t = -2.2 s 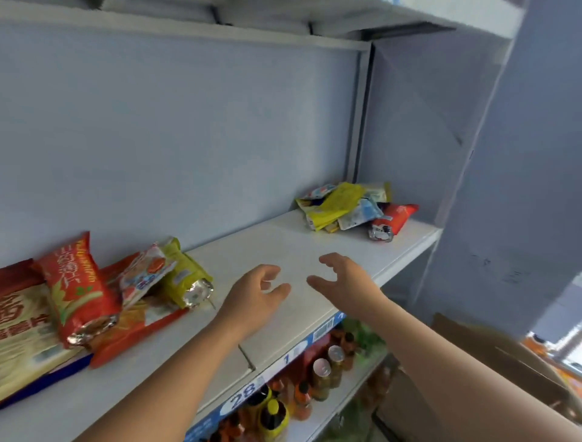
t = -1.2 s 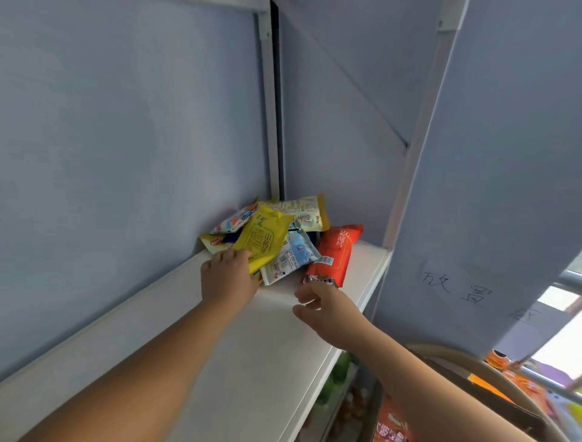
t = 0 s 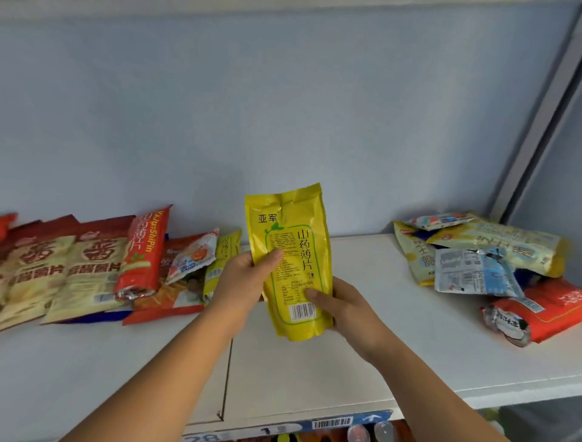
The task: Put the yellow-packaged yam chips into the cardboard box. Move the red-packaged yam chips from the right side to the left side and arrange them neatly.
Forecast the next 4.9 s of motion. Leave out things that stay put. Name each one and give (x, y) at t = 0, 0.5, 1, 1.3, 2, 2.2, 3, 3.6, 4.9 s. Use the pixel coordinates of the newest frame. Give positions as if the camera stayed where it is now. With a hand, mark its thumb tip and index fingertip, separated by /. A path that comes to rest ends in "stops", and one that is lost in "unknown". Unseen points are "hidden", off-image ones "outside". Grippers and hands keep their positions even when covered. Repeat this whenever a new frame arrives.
yellow yam chips bag: (292, 262) (269, 247) (235, 276) (318, 297) outside outside outside outside hidden
red yam chips bag: (538, 312) (538, 312) (538, 312) (538, 312) (538, 312) (538, 312) (538, 312) (563, 313) (373, 267)
left hand: (281, 252)/(285, 254) (276, 256)/(265, 238) (235, 261)/(241, 250) (312, 269)/(319, 261) outside outside (562, 344)/(564, 337) (514, 327)/(519, 317) (381, 284)/(349, 259)
right hand: (306, 289)/(298, 278) (261, 290)/(267, 264) (268, 308)/(266, 302) (327, 346)/(332, 320) outside outside outside (538, 307)/(553, 330) (344, 320)/(365, 287)

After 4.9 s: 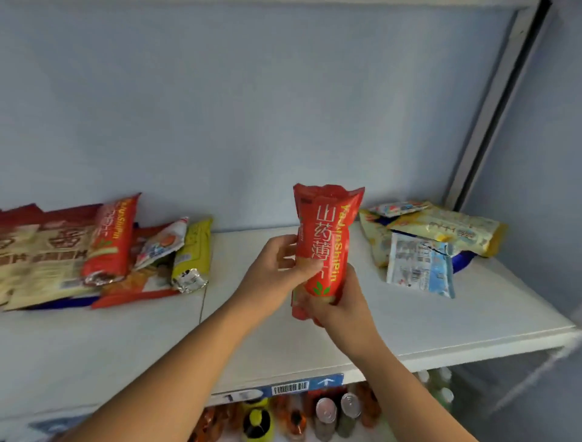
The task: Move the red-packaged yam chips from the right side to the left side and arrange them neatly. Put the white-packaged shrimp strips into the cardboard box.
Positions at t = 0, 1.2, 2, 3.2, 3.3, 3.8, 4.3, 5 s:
red yam chips bag: (324, 246) (46, 233) (50, 239) stops
white shrimp strips packet: (420, 264) (420, 264) (420, 264) (414, 264) (410, 270) (378, 242) (327, 248) (265, 253)
left hand: (327, 258)/(304, 240) outside (100, 235)/(113, 222) (394, 264)/(398, 264) (396, 263)/(398, 260) (367, 237)/(369, 235) (320, 256)/(317, 255) (230, 267)/(233, 265)
right hand: (299, 295)/(319, 265) (4, 257)/(54, 243) (135, 241)/(165, 222) (441, 270)/(465, 274) (439, 272)/(453, 272) (410, 248)/(416, 245) (332, 266)/(329, 257) (268, 275)/(267, 266)

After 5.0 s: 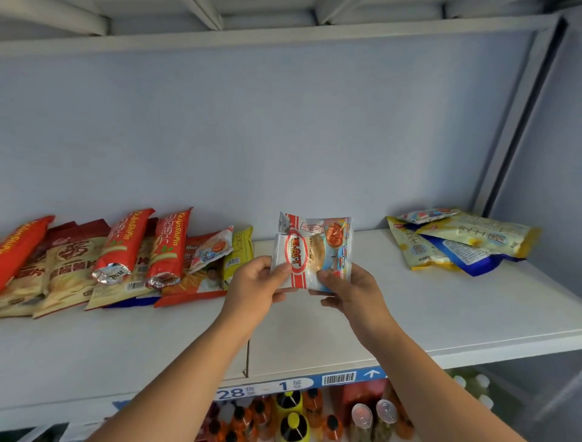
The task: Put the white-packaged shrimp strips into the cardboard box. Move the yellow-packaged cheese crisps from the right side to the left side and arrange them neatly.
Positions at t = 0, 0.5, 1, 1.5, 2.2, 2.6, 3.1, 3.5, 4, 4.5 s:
white shrimp strips packet: (314, 253) (484, 310) outside outside hidden hidden hidden hidden hidden hidden
yellow cheese crisps bag: (482, 233) (482, 233) (482, 233) (482, 233) (482, 233) (482, 233) (501, 228) (436, 240) (374, 220) (355, 235)
left hand: (288, 264)/(289, 263) (446, 309)/(444, 309) outside (536, 434)/(534, 428) (424, 288)/(428, 279) (393, 278)/(397, 275) (425, 268)/(429, 265) (442, 235)/(439, 233) (380, 219)/(380, 216) (345, 230)/(338, 227)
right hand: (321, 271)/(319, 264) (484, 336)/(484, 326) outside outside (506, 292)/(521, 281) (507, 259)/(502, 226) (548, 242)/(533, 235) (473, 263)/(460, 262) (394, 247)/(403, 230) (367, 255)/(354, 241)

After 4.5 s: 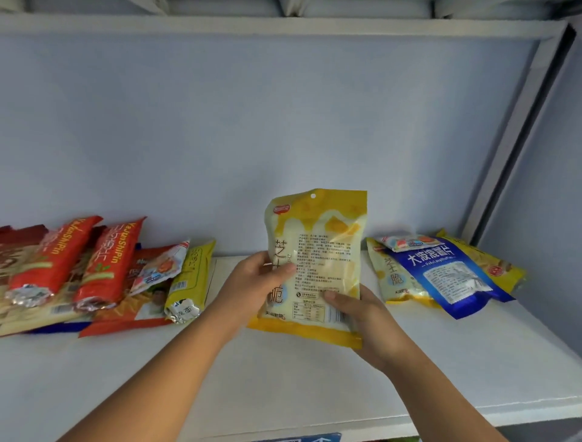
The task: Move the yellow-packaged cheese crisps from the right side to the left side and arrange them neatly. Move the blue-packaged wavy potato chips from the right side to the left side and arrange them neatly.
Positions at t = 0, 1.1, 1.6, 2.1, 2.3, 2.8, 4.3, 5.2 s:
yellow cheese crisps bag: (314, 267) (51, 237) (36, 268) (19, 266) stops
blue wavy potato chips bag: (447, 276) (447, 276) (447, 276) (447, 276) (447, 276) (447, 276) (477, 258) (452, 258)
left hand: (297, 264)/(293, 257) outside outside (17, 287)/(29, 273) (146, 310)/(153, 294) (317, 364)/(324, 354) (422, 274)/(421, 265) (432, 258)/(424, 247)
right hand: (322, 297)/(311, 277) outside outside (74, 270)/(109, 237) (197, 303)/(231, 275) (379, 382)/(401, 359) (503, 302)/(495, 291) (442, 287)/(452, 273)

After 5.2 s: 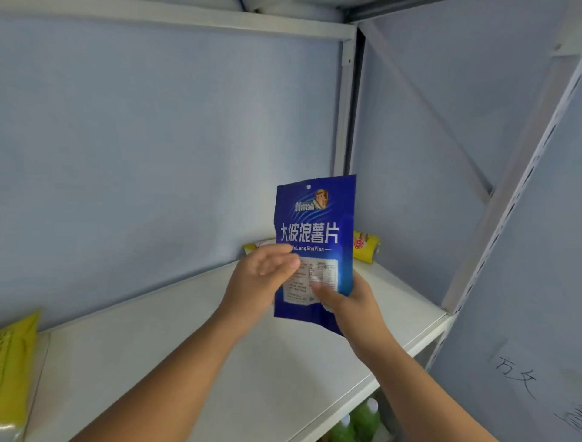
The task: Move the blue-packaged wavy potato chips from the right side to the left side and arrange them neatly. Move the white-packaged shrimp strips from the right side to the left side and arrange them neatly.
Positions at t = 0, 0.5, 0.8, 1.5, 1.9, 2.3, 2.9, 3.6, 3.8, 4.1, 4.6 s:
blue wavy potato chips bag: (314, 252) (280, 278) (206, 312) outside outside outside outside stops
left hand: (297, 258)/(291, 247) (262, 282)/(259, 274) (185, 327)/(177, 317) outside unknown
right hand: (313, 282)/(320, 265) (294, 306)/(294, 294) (227, 357)/(226, 337) outside unknown

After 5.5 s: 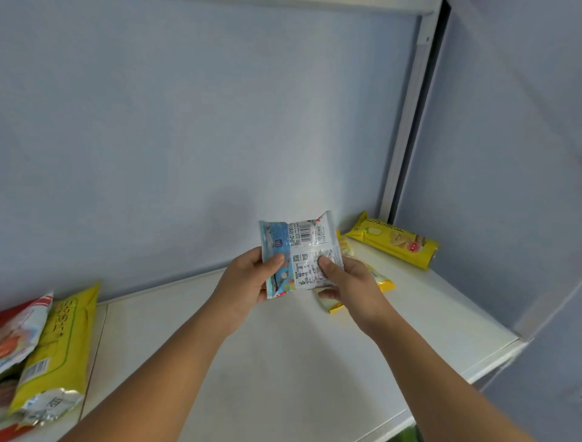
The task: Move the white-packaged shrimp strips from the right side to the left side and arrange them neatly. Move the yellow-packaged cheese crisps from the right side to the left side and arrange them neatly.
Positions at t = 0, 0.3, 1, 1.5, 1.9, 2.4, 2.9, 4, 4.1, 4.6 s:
white shrimp strips packet: (300, 254) (295, 249) (295, 264) (153, 314) outside (23, 312) (7, 311) stops
yellow cheese crisps bag: (364, 278) (364, 278) (364, 278) (364, 278) (364, 278) (364, 278) (364, 278) (321, 257) (324, 255) (279, 272)
left hand: (281, 257)/(287, 253) (283, 248)/(286, 247) (276, 277)/(275, 266) (105, 349)/(113, 341) outside outside outside (279, 302)/(283, 303) (279, 297)/(282, 295) (280, 278)/(284, 271)
right hand: (320, 259)/(309, 262) (292, 277)/(308, 250) (310, 261)/(310, 254) (144, 337)/(145, 322) outside outside/(12, 306) (104, 367)/(117, 347) (338, 288)/(343, 267) (343, 280)/(339, 269) (323, 308)/(305, 297)

